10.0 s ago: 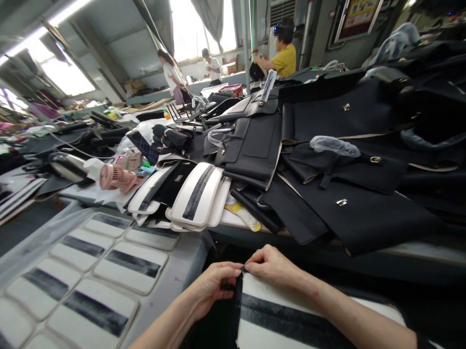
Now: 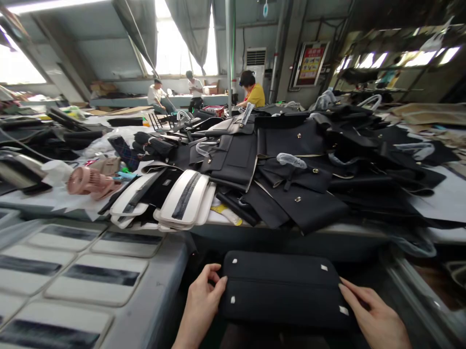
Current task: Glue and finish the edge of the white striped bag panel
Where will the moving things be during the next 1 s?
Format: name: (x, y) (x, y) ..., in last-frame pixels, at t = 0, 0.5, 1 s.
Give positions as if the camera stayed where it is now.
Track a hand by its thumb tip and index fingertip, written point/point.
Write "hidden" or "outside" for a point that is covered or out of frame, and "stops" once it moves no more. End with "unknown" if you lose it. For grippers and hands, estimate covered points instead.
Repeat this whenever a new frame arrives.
white striped bag panel with black back: (282, 289) (276, 279) (284, 289)
right hand: (343, 290)/(340, 281) (352, 290)/(344, 288) (352, 295)/(349, 287)

